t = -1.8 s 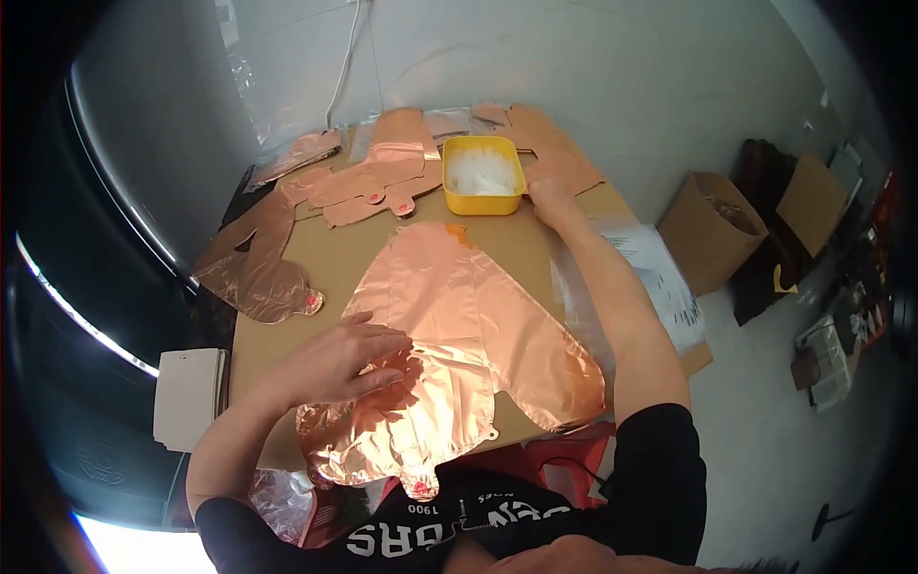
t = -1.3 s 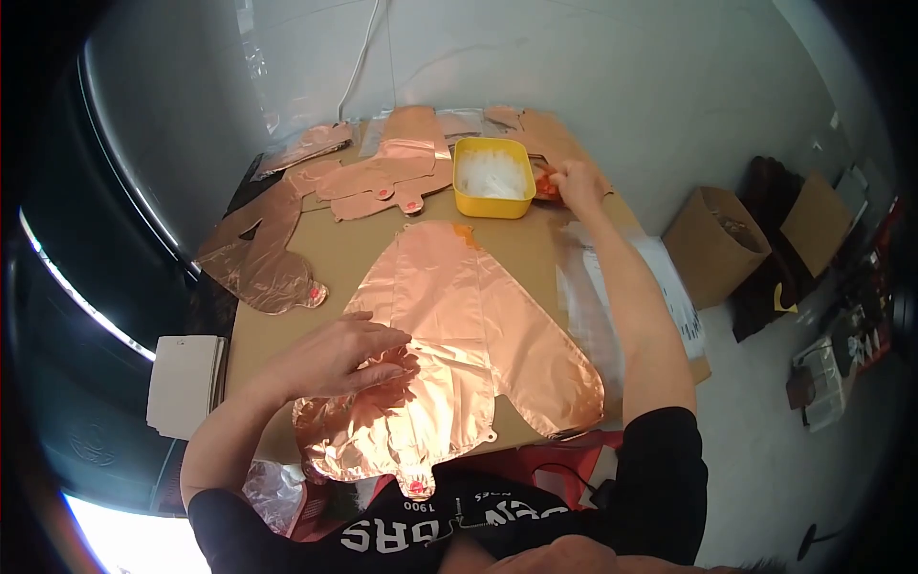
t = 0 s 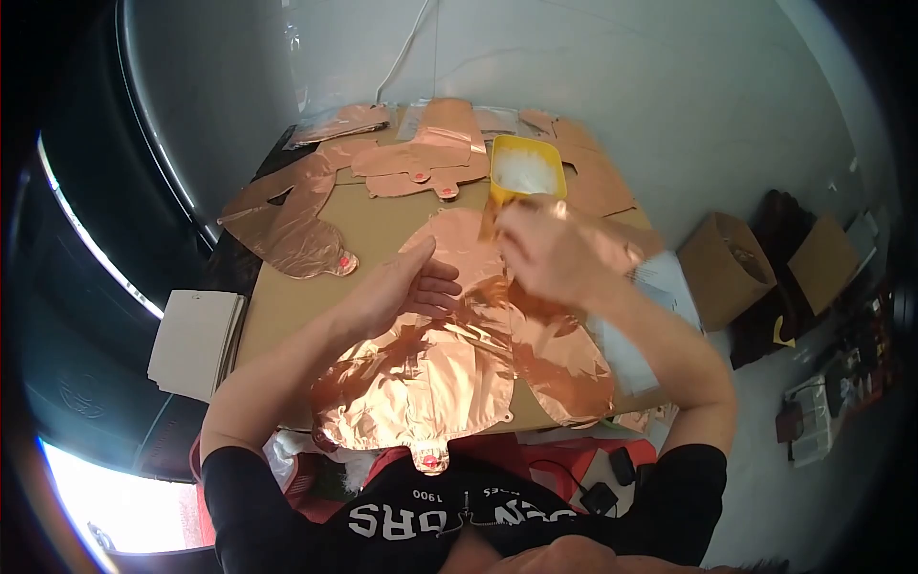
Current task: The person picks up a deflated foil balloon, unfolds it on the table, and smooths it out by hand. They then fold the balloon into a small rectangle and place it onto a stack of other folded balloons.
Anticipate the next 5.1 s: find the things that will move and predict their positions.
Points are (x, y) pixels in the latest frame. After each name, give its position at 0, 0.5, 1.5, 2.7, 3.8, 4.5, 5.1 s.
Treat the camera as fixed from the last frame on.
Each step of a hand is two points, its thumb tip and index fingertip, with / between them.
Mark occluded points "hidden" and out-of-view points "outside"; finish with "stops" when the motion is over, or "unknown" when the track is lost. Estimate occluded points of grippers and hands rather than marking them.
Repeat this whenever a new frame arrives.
rose-gold foil letter balloon: (581, 244) (560, 321) (438, 165) (428, 288) (432, 306) (433, 308) (426, 299)
left hand: (426, 235)/(451, 278) (469, 237)/(485, 283) (361, 101)/(372, 107) (334, 374)/(322, 367) (377, 436)/(394, 407) (374, 420)/(389, 390) (379, 419)/(392, 389)
right hand: (506, 243)/(504, 234) (472, 381)/(477, 363) (528, 240)/(529, 185) (509, 285)/(515, 278) (514, 339)/(510, 321) (603, 348)/(597, 323) (587, 357)/(583, 336)

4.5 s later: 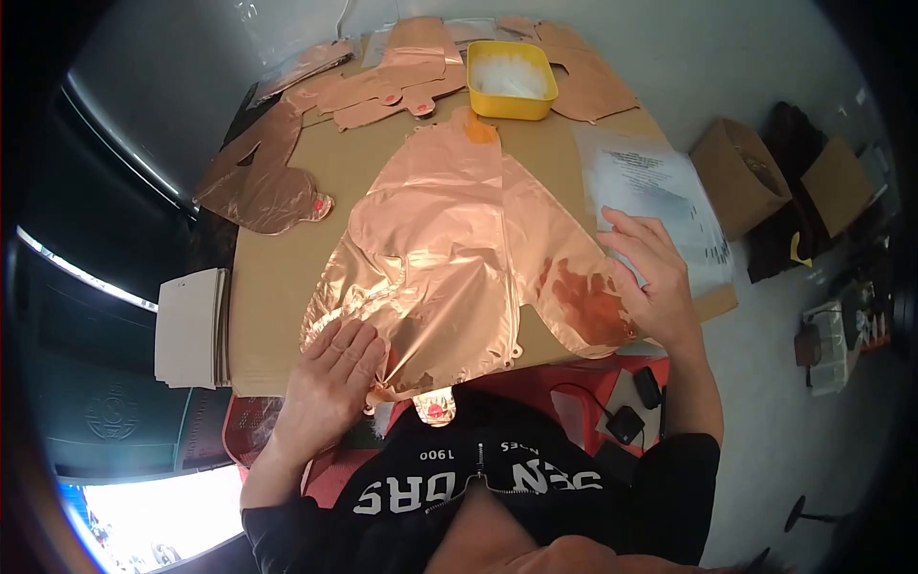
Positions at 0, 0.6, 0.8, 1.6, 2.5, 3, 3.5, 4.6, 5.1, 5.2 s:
rose-gold foil letter balloon: (423, 237) (416, 228) (416, 228) (416, 228) (416, 228) (416, 228) (413, 228) (403, 223) stops
rose-gold V-shaped foil balloon: (473, 287) (473, 287) (473, 287) (473, 287) (473, 287) (473, 287) (473, 287) (473, 287) (412, 307) (411, 306)
left hand: (367, 375)/(377, 340) (373, 373)/(381, 338) (373, 375)/(381, 338) (371, 375)/(378, 337) (369, 378)/(375, 342) (261, 384)/(252, 365) (308, 399)/(328, 408) (286, 377)/(278, 387) (335, 333)/(311, 322) (337, 333)/(313, 325)
right hand: (618, 266)/(608, 236) (600, 277)/(593, 253) (596, 277)/(589, 254) (589, 276)/(580, 254) (432, 330)/(434, 253) (429, 356)/(418, 266) stops

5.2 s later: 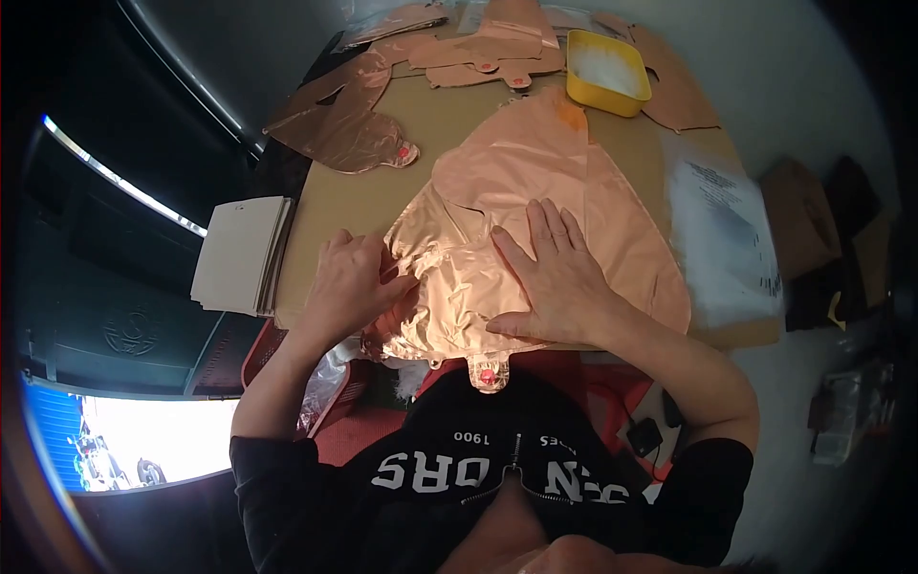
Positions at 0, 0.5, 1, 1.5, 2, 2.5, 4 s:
rose-gold V-shaped foil balloon: (492, 265) (487, 269) (503, 276) (515, 286) (522, 285) (527, 285) (514, 261)
left hand: (403, 280)/(379, 268) (410, 268)/(389, 276) (482, 255)/(472, 260) (421, 287)/(459, 256) (453, 324)/(490, 270) (472, 332)/(494, 271) (428, 264)/(425, 236)
right hand: (496, 322)/(504, 228) (495, 320)/(504, 229) (496, 317)/(506, 227) (512, 314)/(505, 233) (513, 308)/(509, 221) (510, 318)/(507, 225) unknown

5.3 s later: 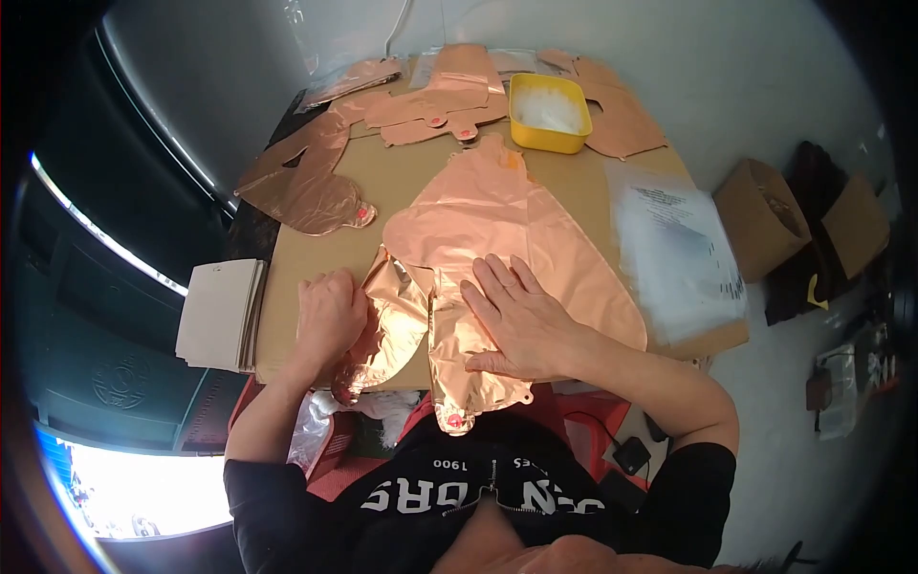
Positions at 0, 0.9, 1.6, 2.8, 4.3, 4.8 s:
rose-gold foil letter balloon: (438, 237) (433, 241) (442, 238) (481, 284) (444, 237) (444, 237)
rose-gold V-shaped foil balloon: (466, 309) (466, 309) (466, 309) (466, 309) (555, 284) (539, 267)
left hand: (357, 288)/(350, 295) (359, 290)/(352, 289) (400, 285)/(383, 295) (474, 274)/(465, 216) (476, 323)/(467, 221) (476, 324)/(466, 220)

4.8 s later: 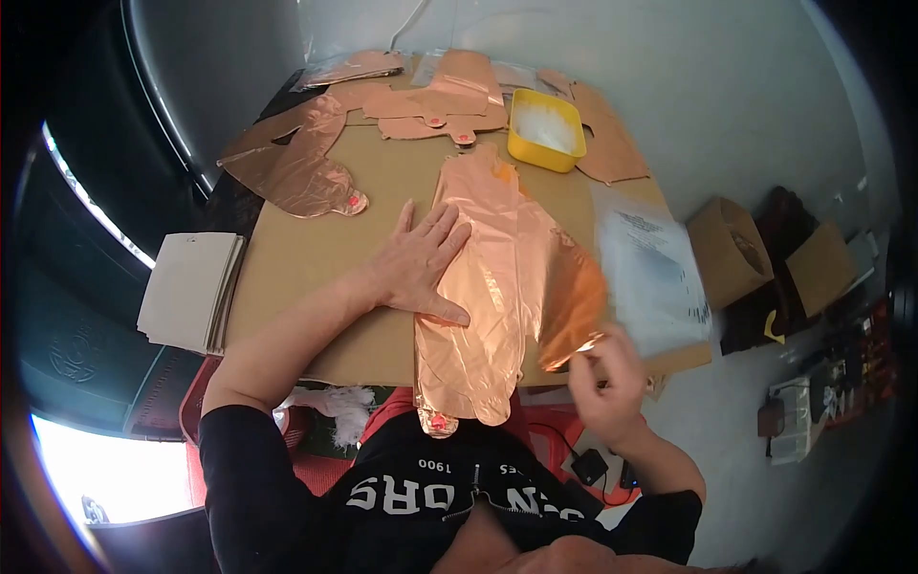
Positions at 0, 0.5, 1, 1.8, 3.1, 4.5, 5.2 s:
rose-gold foil letter balloon: (476, 284) (476, 284) (476, 284) (476, 284) (476, 284) (476, 284) (466, 225)
rose-gold V-shaped foil balloon: (542, 273) (486, 270) (485, 291) (476, 296) (471, 290) (475, 296) (479, 264)
left hand: (461, 324)/(461, 222) (444, 317)/(460, 222) (451, 296)/(460, 223) (447, 290)/(465, 220) (437, 288)/(463, 219) (394, 308)/(439, 297) (405, 298)/(436, 264)
right hand: (577, 354)/(584, 350) (471, 375)/(469, 360) (544, 300)/(551, 258) (505, 277)/(515, 227) (504, 348)/(489, 294) (488, 376)/(492, 340) (518, 302)/(518, 317)

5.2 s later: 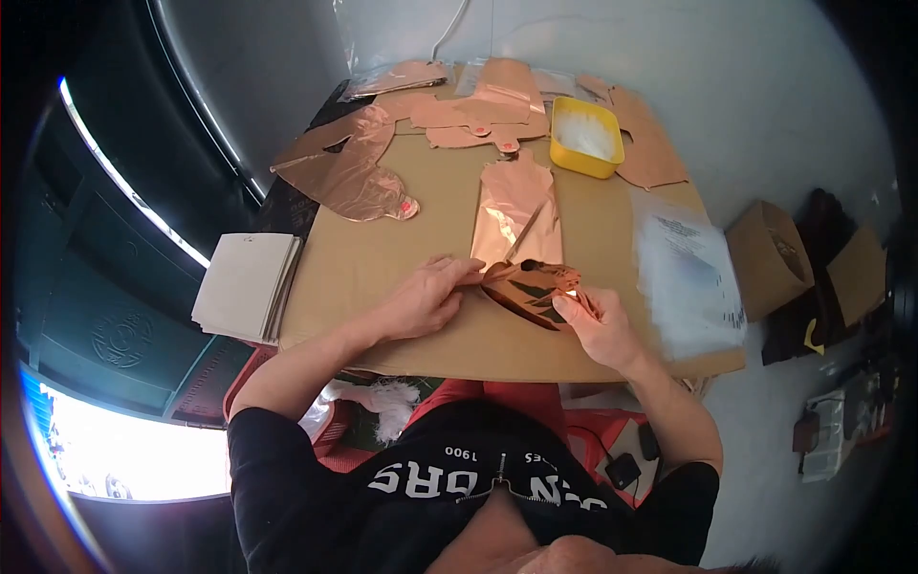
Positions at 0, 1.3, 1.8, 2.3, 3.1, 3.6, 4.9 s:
rose-gold foil letter balloon: (509, 230) (502, 245) (501, 243) (502, 241) (513, 242) (515, 242) (544, 328)
rose-gold V-shaped foil balloon: (522, 265) (506, 282) (503, 259) (501, 250) (512, 249) (517, 249) (544, 335)
left hand: (452, 297)/(482, 265) (455, 332)/(462, 315) (461, 312)/(457, 306) (467, 290)/(456, 294) (479, 280)/(470, 231) (507, 306)/(499, 241) (461, 317)/(470, 347)
right hand: (556, 302)/(557, 316) (554, 342)/(551, 326) (545, 314)/(553, 312) (542, 291)/(550, 279) (547, 307)/(547, 277) (545, 285)/(561, 285) (578, 393)/(555, 412)

